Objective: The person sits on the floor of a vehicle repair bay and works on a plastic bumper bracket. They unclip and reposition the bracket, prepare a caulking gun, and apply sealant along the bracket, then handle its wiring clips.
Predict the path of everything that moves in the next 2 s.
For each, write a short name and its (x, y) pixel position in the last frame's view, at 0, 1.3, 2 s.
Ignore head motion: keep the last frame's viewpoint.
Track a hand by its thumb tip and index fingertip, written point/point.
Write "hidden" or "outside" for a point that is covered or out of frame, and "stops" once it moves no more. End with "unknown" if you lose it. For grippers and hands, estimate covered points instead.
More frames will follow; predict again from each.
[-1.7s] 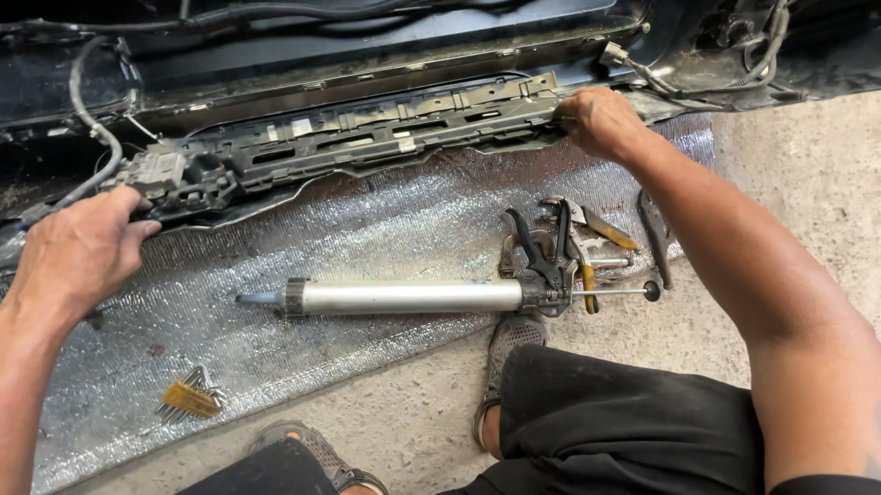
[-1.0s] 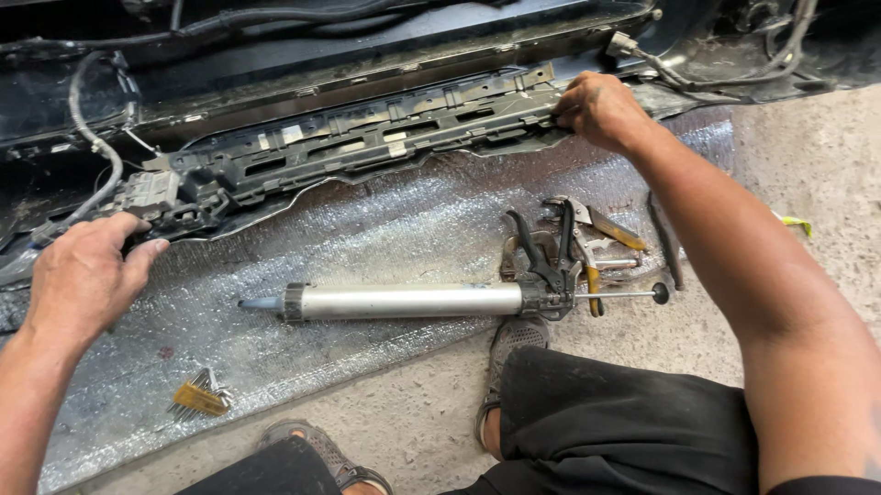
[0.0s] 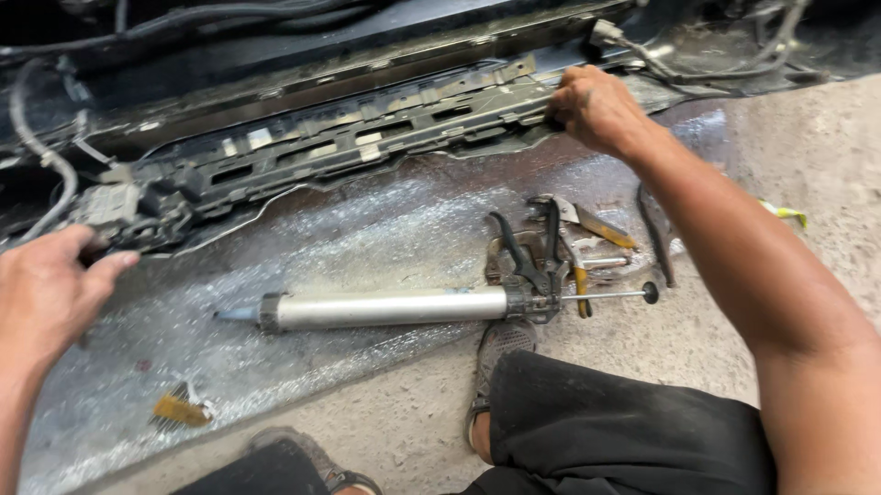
left hand: (134, 257)/(102, 261) (139, 237)/(101, 240) (137, 228)/(104, 228)
right hand: (565, 119)/(551, 116) (588, 123)/(557, 105) (582, 110)/(549, 87)

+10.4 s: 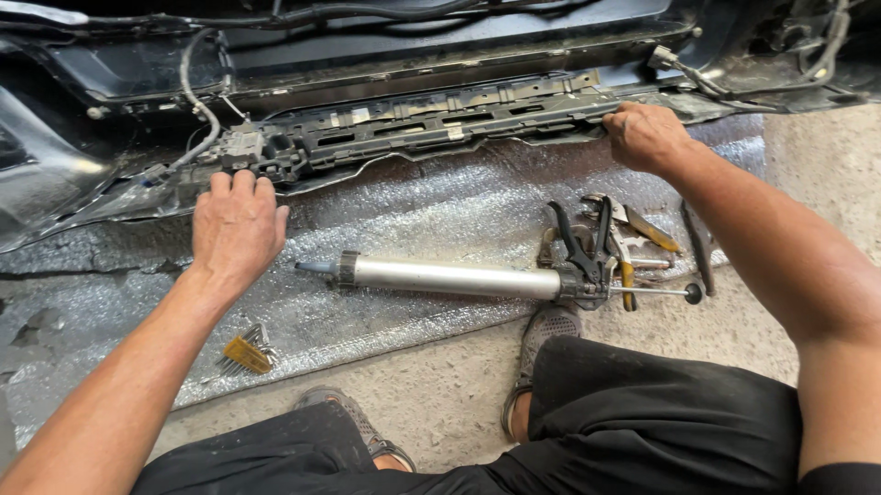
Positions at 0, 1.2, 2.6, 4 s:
left hand: (285, 213)/(262, 196) (286, 209)/(265, 202) (276, 207)/(261, 192) (261, 223)/(253, 188)
right hand: (614, 134)/(610, 130) (612, 142)/(609, 131) (610, 126)/(608, 117) (586, 95)/(587, 84)

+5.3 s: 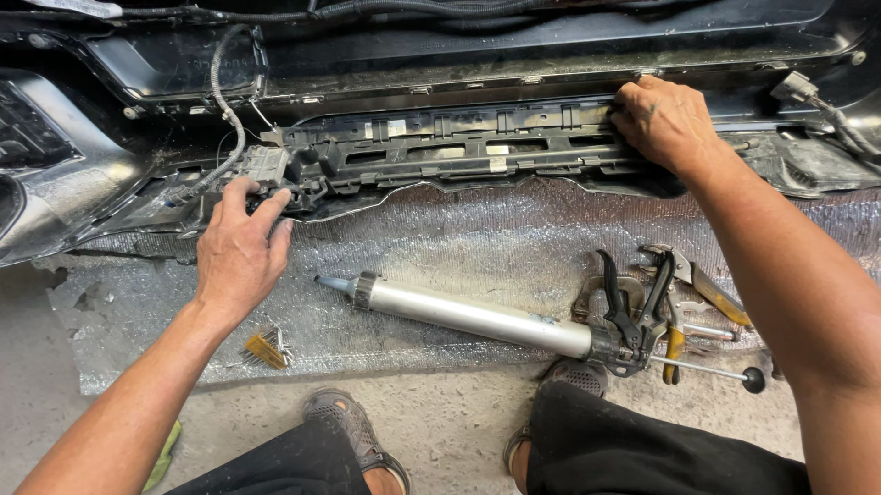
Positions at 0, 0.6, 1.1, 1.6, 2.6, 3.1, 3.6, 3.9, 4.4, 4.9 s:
long black plastic bumper bracket: (454, 154) (454, 149) (453, 153) (445, 161) (494, 191) (524, 217) (514, 231) (524, 241) (538, 249) (534, 252)
left hand: (290, 226)/(283, 195) (295, 227)/(280, 182) (297, 231)/(277, 181) (279, 206)/(253, 158) (403, 205)/(420, 199) (449, 219)/(465, 191) (429, 218)/(460, 204) (426, 220)/(450, 207) (438, 224)/(459, 211) (437, 224)/(458, 209)
right hand: (615, 115)/(625, 103) (615, 125)/(624, 106) (612, 126)/(627, 111) (605, 124)/(621, 119) (662, 180)/(679, 187) (680, 216)/(693, 192) (635, 232)/(638, 224) (603, 235)/(600, 202) (585, 236)/(593, 206) (590, 229)/(594, 206)

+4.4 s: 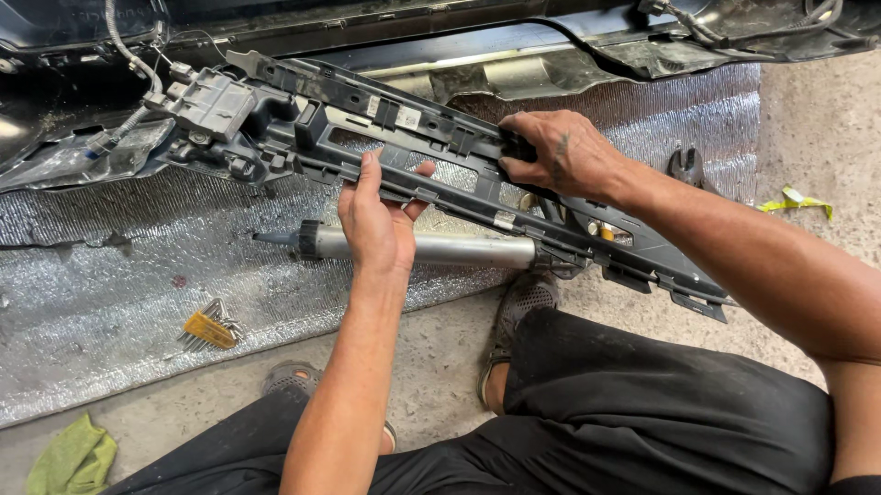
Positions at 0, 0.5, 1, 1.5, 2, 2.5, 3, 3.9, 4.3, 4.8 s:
long black plastic bumper bracket: (465, 176) (462, 178) (456, 178) (458, 181) (464, 186) (473, 195) (479, 201) (472, 198) (470, 196) (442, 173)
left hand: (365, 157)/(384, 147) (363, 156)/(382, 144) (363, 155)/(382, 145) (363, 155)/(382, 146) (371, 154)/(389, 144) (385, 157)/(403, 150) (403, 161)/(421, 154) (402, 164)/(423, 156) (398, 160)/(418, 153) (353, 149)/(375, 135)
right hand: (506, 159)/(508, 132) (508, 151)/(509, 132) (504, 156)/(491, 123) (501, 160)/(479, 122) (497, 146)/(484, 130) (487, 141)/(471, 122) (477, 133)/(464, 107) (477, 146)/(457, 125) (486, 133)/(467, 113) (503, 138)/(494, 135)

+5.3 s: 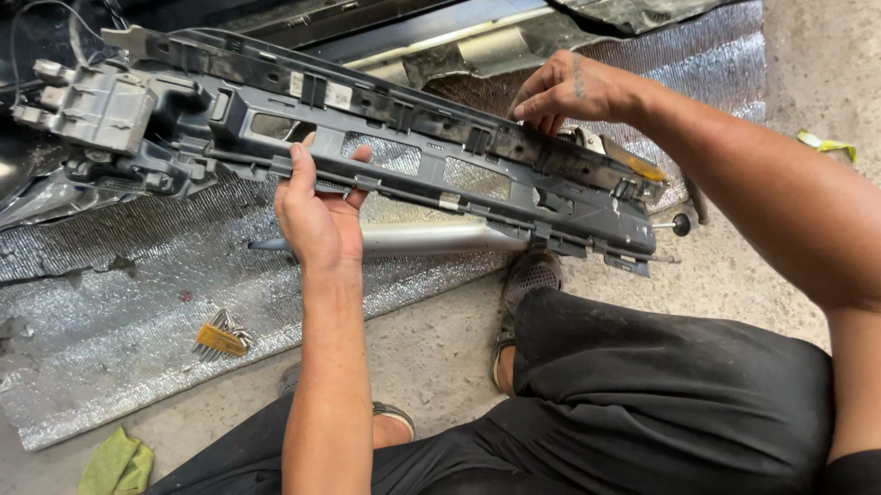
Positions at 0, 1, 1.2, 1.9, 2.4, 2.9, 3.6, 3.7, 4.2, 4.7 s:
long black plastic bumper bracket: (391, 157) (357, 152) (355, 151) (357, 151) (331, 152) stops
left hand: (291, 147)/(319, 129) (244, 153)/(276, 134) (243, 155)/(274, 135) (243, 155)/(272, 136) (208, 157)/(236, 138) (204, 160)/(230, 141) (201, 162)/(227, 143) (201, 162)/(229, 143) (208, 160)/(235, 142) (211, 158)/(238, 139)
right hand: (515, 113)/(510, 118) (500, 151)/(498, 142) (491, 151)/(504, 135) (489, 149)/(483, 118) (550, 119)/(539, 133) (546, 126)/(544, 137) (541, 137)/(554, 143) (543, 138)/(554, 143) stops

